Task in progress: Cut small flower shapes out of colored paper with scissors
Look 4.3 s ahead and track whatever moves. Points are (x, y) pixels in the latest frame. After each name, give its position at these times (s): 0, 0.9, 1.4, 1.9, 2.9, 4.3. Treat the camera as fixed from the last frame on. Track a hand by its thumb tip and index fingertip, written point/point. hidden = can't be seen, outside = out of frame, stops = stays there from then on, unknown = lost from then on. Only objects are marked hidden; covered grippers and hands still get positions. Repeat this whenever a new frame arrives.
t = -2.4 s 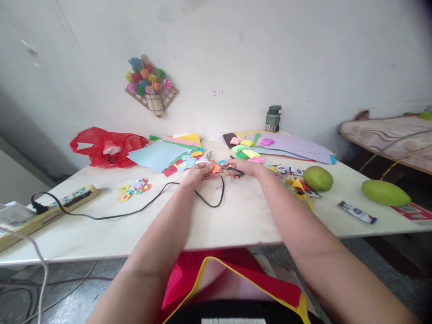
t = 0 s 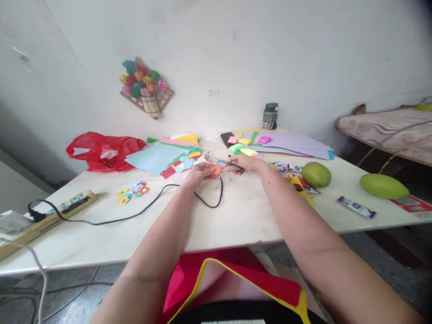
black-handled scissors: (229, 165) (224, 158) (223, 159) (222, 159) (227, 166) (225, 169)
small orange paper piece: (216, 170) (218, 168) (216, 167) (216, 167) (210, 161) (209, 163)
left hand: (217, 169)/(213, 168) (217, 171)/(215, 162) (217, 169)/(214, 168) (215, 169)/(213, 170) (210, 164)/(207, 165) (209, 164)/(205, 166)
right hand: (223, 172)/(225, 169) (221, 170)/(220, 161) (221, 169)/(220, 160) (219, 169)/(218, 161) (222, 173)/(229, 174) (218, 173)/(224, 176)

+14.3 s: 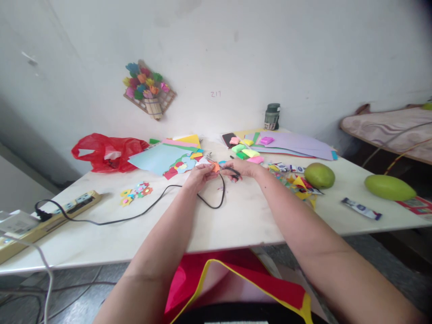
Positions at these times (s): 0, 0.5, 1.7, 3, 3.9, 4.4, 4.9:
black-handled scissors: (227, 169) (227, 171) (227, 170) (228, 155) (228, 153) (230, 154) (227, 152)
right hand: (217, 174)/(224, 176) (218, 176)/(226, 177) (218, 172)/(222, 176) (223, 167)/(224, 160) (222, 163)/(224, 156) (223, 161)/(226, 156) (224, 165)/(223, 155)

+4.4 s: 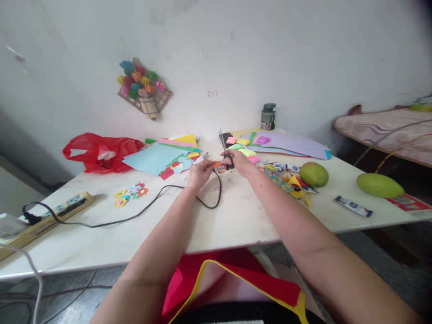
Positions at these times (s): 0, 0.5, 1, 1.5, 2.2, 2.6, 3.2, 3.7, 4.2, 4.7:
black-handled scissors: (226, 154) (223, 152) (226, 151) (223, 153) (224, 156) (225, 155) (223, 153) (221, 157) (224, 164) (224, 168)
small orange paper piece: (217, 165) (214, 165) (214, 165) (214, 165) (211, 163) (212, 165) (215, 167) (211, 167) stops
right hand: (220, 160)/(222, 156) (220, 164)/(219, 155) (220, 162)/(222, 154) (221, 165)/(218, 157) (219, 166)/(222, 160) (219, 166)/(221, 160) (222, 164)/(219, 156) (218, 168)/(217, 161) (219, 175)/(221, 171) (220, 177)/(221, 175)

